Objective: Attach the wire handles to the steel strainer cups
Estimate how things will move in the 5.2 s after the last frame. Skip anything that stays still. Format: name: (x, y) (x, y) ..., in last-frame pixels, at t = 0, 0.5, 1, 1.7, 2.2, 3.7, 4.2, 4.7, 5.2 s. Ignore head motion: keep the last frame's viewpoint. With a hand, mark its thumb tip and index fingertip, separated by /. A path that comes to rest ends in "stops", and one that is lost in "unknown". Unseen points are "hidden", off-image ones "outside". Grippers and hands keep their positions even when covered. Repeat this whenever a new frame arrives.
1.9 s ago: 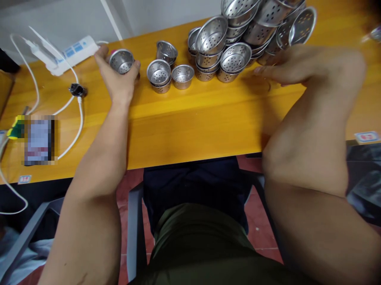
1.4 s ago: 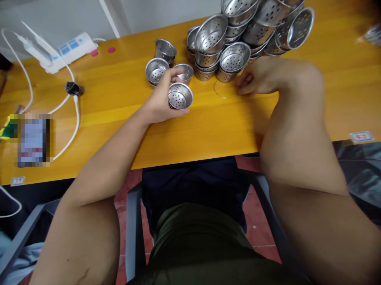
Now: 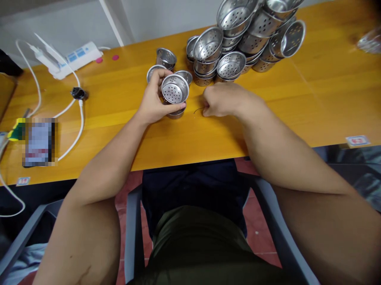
small perforated steel cup: (175, 90) (170, 88) (168, 81) (176, 83) (180, 88) (176, 90) (176, 89) (175, 88) (175, 84)
thin curved wire handle: (199, 109) (199, 112) (197, 112) (197, 82) (196, 83) (184, 91) (183, 92) (182, 92) (183, 83)
left hand: (182, 104)/(172, 77) (186, 100)/(172, 76) (187, 93)/(171, 55) (181, 100)/(170, 72) (182, 106)/(176, 77) (185, 106)/(178, 79) (183, 109)/(177, 77) (185, 104)/(178, 76) (186, 99)/(176, 70)
right hand: (206, 113)/(205, 108) (209, 111)/(208, 112) (203, 116)/(201, 112) (189, 81)/(205, 75) (180, 82)/(187, 80) (179, 99)/(184, 93) (175, 96)/(188, 89) (177, 97)/(187, 91) (177, 92)/(184, 76)

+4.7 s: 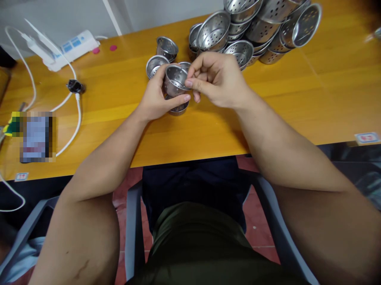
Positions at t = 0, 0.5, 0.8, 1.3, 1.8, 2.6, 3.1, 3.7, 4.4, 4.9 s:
small perforated steel cup: (176, 81) (175, 76) (174, 77) (173, 77) (175, 78) (202, 89) (203, 91) (213, 93) (209, 99) (209, 99)
small perforated steel cup: (185, 66) (185, 66) (185, 66) (185, 66) (185, 66) (185, 66) (185, 66) (177, 79) (164, 83) (162, 83)
thin curved wire handle: (184, 82) (186, 73) (186, 70) (184, 73) hidden hidden hidden hidden hidden hidden
left hand: (186, 98)/(180, 68) (188, 93)/(177, 60) (190, 91)/(178, 57) (188, 88)/(178, 57) (190, 92)/(186, 54) (184, 98)/(182, 89) (190, 99)/(188, 88) (184, 100)/(178, 94) (174, 94)/(163, 100) (170, 95)/(162, 101)
right hand: (178, 89)/(189, 83) (178, 84)/(186, 67) (188, 77)/(183, 68) (181, 76)/(181, 77) (175, 93)/(177, 89) (202, 100)/(212, 90) (201, 82)/(205, 81) (199, 84)/(208, 82) (188, 81)/(195, 81) (180, 91)/(176, 93)

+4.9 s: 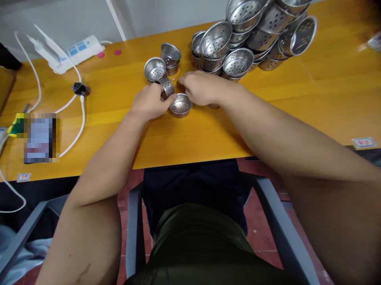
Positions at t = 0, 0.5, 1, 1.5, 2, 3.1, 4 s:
small perforated steel cup: (180, 105) (180, 105) (180, 105) (180, 105) (180, 105) (182, 121) (184, 115)
small perforated steel cup: (167, 87) (163, 85) (166, 85) (170, 85) (170, 86) (174, 85) (174, 85)
thin curved wire handle: (178, 74) (177, 84) hidden hidden hidden hidden (185, 76)
left hand: (173, 99)/(165, 104) (168, 97)/(158, 101) (169, 96)/(165, 92) (169, 93)/(171, 91) (174, 93)/(165, 91) (180, 114)/(175, 113) (182, 129)/(187, 110)
right hand: (183, 95)/(179, 97) (181, 93)/(175, 92) (192, 99)/(191, 102) (200, 103)/(196, 106) (198, 100)/(200, 97) (201, 109)/(198, 105) (188, 83)/(190, 79)

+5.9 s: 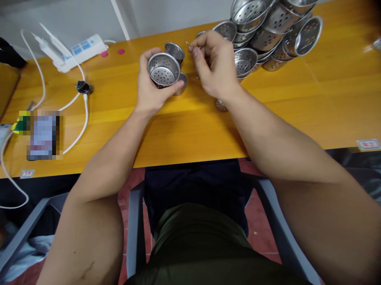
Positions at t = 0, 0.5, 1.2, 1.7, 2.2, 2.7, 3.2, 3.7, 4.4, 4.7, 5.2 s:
small perforated steel cup: (164, 70) (165, 71) (171, 75) (174, 76) (175, 79) (170, 79) (170, 79) (170, 79) (165, 72) (131, 50) (127, 71)
thin curved wire handle: (192, 55) (192, 61) (189, 73) (185, 70) (183, 72) (177, 80) (176, 80) (176, 79) hidden hidden hidden
left hand: (177, 87)/(160, 53) (177, 82)/(168, 49) (186, 99)/(179, 60) (190, 94)/(186, 50) (186, 96)/(178, 65) (177, 100)/(171, 70) (183, 88)/(172, 68) (181, 94)/(170, 66) (180, 91)/(164, 56) (149, 57)/(118, 39) (137, 73)/(118, 64)
right hand: (186, 47)/(186, 56) (186, 53)/(182, 54) (174, 69)/(176, 69) (178, 71)/(178, 68) (175, 72)/(179, 75) (169, 87)/(181, 81) (171, 83)/(177, 83) (172, 80)/(175, 78) (178, 93)/(165, 81) (171, 92)/(164, 71) (169, 91)/(170, 91)

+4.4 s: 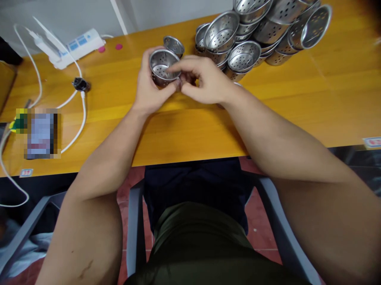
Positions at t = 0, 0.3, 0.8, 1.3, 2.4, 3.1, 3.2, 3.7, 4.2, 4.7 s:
small perforated steel cup: (164, 67) (129, 45) (126, 67) hidden hidden hidden hidden (133, 72) stops
small perforated steel cup: (176, 79) (176, 79) (176, 79) (174, 78) (186, 65) stops
left hand: (179, 87)/(163, 51) (147, 51)/(115, 33) (136, 70)/(116, 60) unknown
right hand: (178, 89)/(164, 78) (171, 88)/(163, 66) (168, 88)/(169, 88) (171, 94)/(172, 93) (172, 98)/(170, 85) (177, 87)/(184, 87) (176, 88)/(184, 88) (167, 86)/(164, 64) (167, 74)/(164, 70) (174, 64)/(164, 62)

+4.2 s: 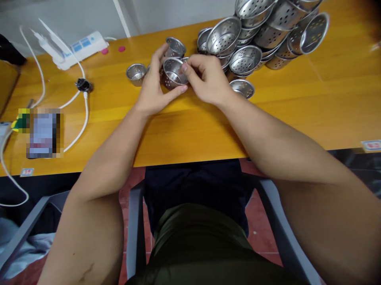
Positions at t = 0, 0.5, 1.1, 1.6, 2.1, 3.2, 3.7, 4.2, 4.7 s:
small perforated steel cup: (136, 74) (136, 74) (136, 74) (136, 74) (136, 74) (136, 74) (137, 71) (133, 50) (186, 76)
small perforated steel cup: hidden hidden (184, 75) (188, 73) hidden hidden (109, 72) stops
thin curved wire handle: hidden (181, 68) (182, 67) (182, 66) (198, 48) (184, 99) (188, 103) stops
left hand: (184, 93)/(172, 46) (186, 89)/(181, 68) (182, 89)/(180, 77) (183, 86)/(181, 73) (174, 84)/(159, 49) unknown
right hand: (169, 76)/(166, 71) (176, 66)/(166, 64) (173, 64)/(174, 65) (175, 60)/(176, 64) (194, 32)/(195, 38) (184, 105)/(184, 103) (181, 101)/(183, 98) (173, 88)/(178, 85) (173, 82)/(177, 75)

